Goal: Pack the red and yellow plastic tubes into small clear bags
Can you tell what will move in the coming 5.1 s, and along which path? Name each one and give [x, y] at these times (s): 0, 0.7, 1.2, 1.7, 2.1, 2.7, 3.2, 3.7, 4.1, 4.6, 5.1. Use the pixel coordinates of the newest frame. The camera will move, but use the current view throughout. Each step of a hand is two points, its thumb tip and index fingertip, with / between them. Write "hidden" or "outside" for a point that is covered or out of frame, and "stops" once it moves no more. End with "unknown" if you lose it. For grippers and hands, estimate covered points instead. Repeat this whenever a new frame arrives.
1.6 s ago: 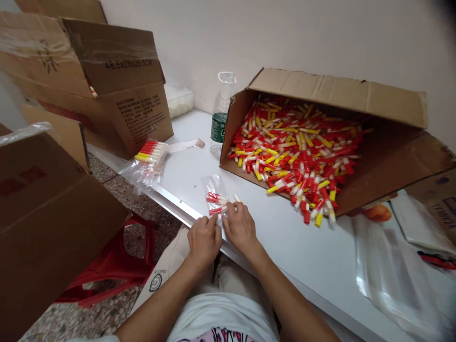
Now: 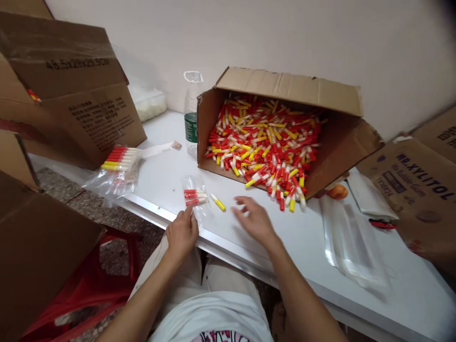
small clear plastic bag: [195, 198] [199, 200] [205, 203] [199, 202] [199, 200] [197, 200] [194, 199] [196, 200] [200, 201] stops
red and white plastic tube: hidden [237, 227] [213, 218] [205, 215] [201, 210] [198, 210] [201, 207] stops
red and white plastic tube: [282, 201] [282, 201] [282, 201] [282, 201] [282, 201] [282, 201] [282, 201] [273, 207] [218, 220] [224, 226] [316, 209]
left hand: [193, 216]/[193, 204] [205, 216]/[201, 208] [208, 226]/[207, 214] [205, 229]/[206, 214] [198, 226]/[200, 211] [200, 226]/[202, 211] [195, 226]/[197, 214] [200, 219]/[197, 211] [207, 221]/[206, 214] [204, 220]/[202, 214] [202, 220]/[200, 213]
right hand: [236, 207]/[235, 199] [250, 231]/[246, 223] [217, 225]/[216, 223] [209, 219]/[210, 215] [213, 219]/[205, 209] [207, 219]/[205, 210] [204, 219]/[204, 209] [270, 209]/[270, 207] [222, 227]/[217, 221] [233, 230]/[228, 225] [320, 215]/[322, 215]

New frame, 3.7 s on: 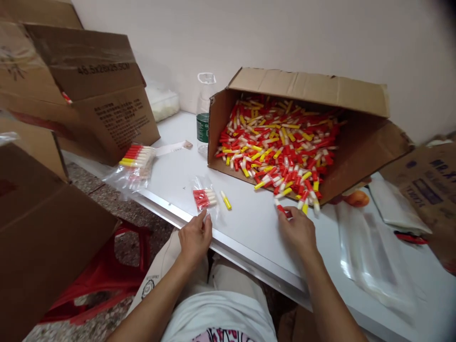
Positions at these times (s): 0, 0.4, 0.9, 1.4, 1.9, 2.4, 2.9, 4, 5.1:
red and white plastic tube: [284, 210] [226, 219] [232, 226] [331, 215] [327, 216] stops
red and white plastic tube: hidden hidden hidden hidden hidden hidden hidden [240, 222] [209, 215]
left hand: [208, 217]/[205, 209] [215, 219]/[214, 213] [212, 219]/[210, 212] [210, 218]/[208, 212] [210, 218]/[208, 212] [209, 218]/[207, 211] [207, 219]/[206, 211] [214, 215]/[212, 208] [207, 224]/[206, 214]
right hand: [280, 212]/[280, 210] [229, 227]/[225, 221] [241, 231]/[236, 226] [335, 222]/[338, 223] [309, 214]/[311, 214] [288, 213]/[292, 210] [282, 205]/[285, 201] [249, 229]/[243, 224] [210, 221]/[213, 220]

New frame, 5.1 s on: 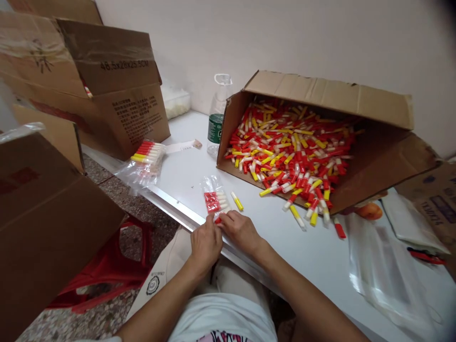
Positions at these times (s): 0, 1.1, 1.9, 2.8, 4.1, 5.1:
small clear plastic bag: [215, 199] [214, 198] [220, 203] [222, 201] [218, 205] [219, 227]
red and white plastic tube: [222, 218] [222, 211] [222, 211] [222, 211] [222, 211] [217, 235]
yellow and white plastic tube: [237, 201] [240, 227] [230, 217] [222, 217] [222, 217] [219, 239]
yellow and white plastic tube: [298, 218] [298, 218] [298, 218] [286, 216] [221, 224] [218, 248]
left hand: [215, 226]/[214, 215] [215, 216]/[215, 211] [222, 232]/[225, 219] [216, 222]/[215, 212] [216, 234]/[211, 218] [217, 252]/[216, 262]
right hand: [218, 223]/[221, 222] [246, 229]/[242, 226] [228, 225]/[229, 230] [280, 218]/[280, 215] [230, 233]/[222, 229] [233, 247]/[228, 262]

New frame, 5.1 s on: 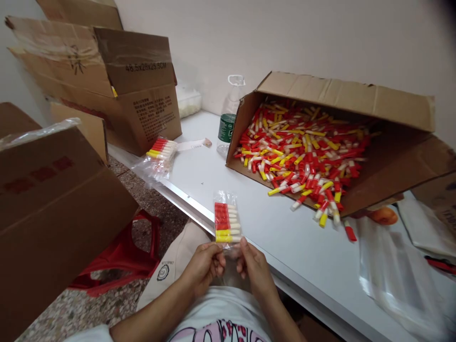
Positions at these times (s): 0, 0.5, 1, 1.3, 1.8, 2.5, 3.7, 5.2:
small clear plastic bag: [227, 222] [235, 214] [225, 228] [232, 224] [228, 229] [219, 213] [179, 160] [186, 159]
red and white plastic tube: [228, 226] [235, 218] [225, 231] [232, 223] [228, 227] [218, 209] hidden hidden
yellow and white plastic tube: [228, 233] [233, 226] [225, 238] [232, 230] [228, 233] [219, 215] [178, 161] [186, 160]
yellow and white plastic tube: [228, 239] [232, 233] [225, 245] [231, 237] [228, 240] [218, 220] [176, 164] [186, 163]
left hand: [225, 244]/[224, 254] [227, 240]/[230, 251] [223, 241]/[228, 259] [229, 246]/[229, 263] [222, 237]/[228, 253] [219, 224]/[219, 232] [174, 150]/[165, 145] unknown
right hand: [241, 241]/[235, 256] [243, 238]/[236, 252] [234, 242]/[229, 256] [238, 244]/[237, 260] [238, 240]/[234, 254] [225, 220]/[223, 230] [181, 164]/[185, 166] [192, 168]/[196, 162]

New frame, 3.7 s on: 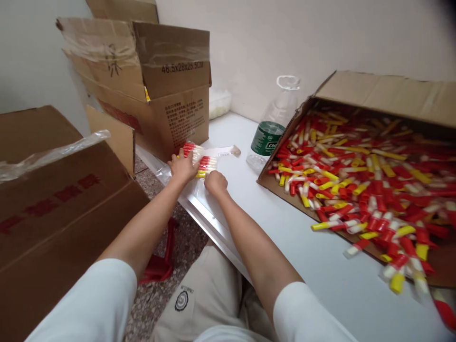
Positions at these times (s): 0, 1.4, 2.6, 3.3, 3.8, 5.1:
small clear plastic bag: [206, 171] [215, 173] [214, 170] [220, 174] stops
yellow and white plastic tube: [204, 172] [215, 174] [214, 171] [221, 177] stops
yellow and white plastic tube: [203, 176] [215, 178] [214, 175] [221, 181] stops
stack of clear bags filled with tubes: [189, 157] hidden hidden [199, 168] stops
right hand: [208, 175]/[211, 177] [220, 183]/[225, 175] [217, 178]/[222, 169] outside outside [318, 258]/[306, 270]

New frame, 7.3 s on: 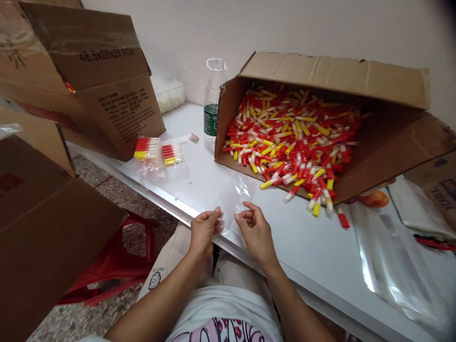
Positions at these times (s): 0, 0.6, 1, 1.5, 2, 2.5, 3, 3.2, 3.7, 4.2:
small clear plastic bag: [234, 202] [232, 198] [226, 194] [228, 200] [231, 201] [234, 198] [229, 196] [234, 196] [226, 195] [225, 196]
red and white plastic tube: [291, 194] [291, 194] [291, 194] [292, 192] [278, 200] [241, 221] [235, 209] [236, 204] [225, 196] [225, 196]
left hand: [224, 208]/[219, 214] [227, 216]/[220, 212] [207, 212]/[209, 202] [217, 216]/[213, 207] [219, 215]/[216, 207] [232, 222]/[229, 212] [235, 231]/[238, 220] [232, 229]/[234, 214] [216, 217]/[216, 206] [219, 216]/[216, 209]
right hand: [236, 216]/[241, 204] [234, 218]/[231, 214] [221, 220]/[218, 218] [284, 201]/[285, 198] [273, 203]/[271, 199] [246, 232]/[237, 225] [238, 216]/[238, 209] [232, 209]/[239, 208] [245, 211]/[241, 201] [312, 178]/[316, 175]

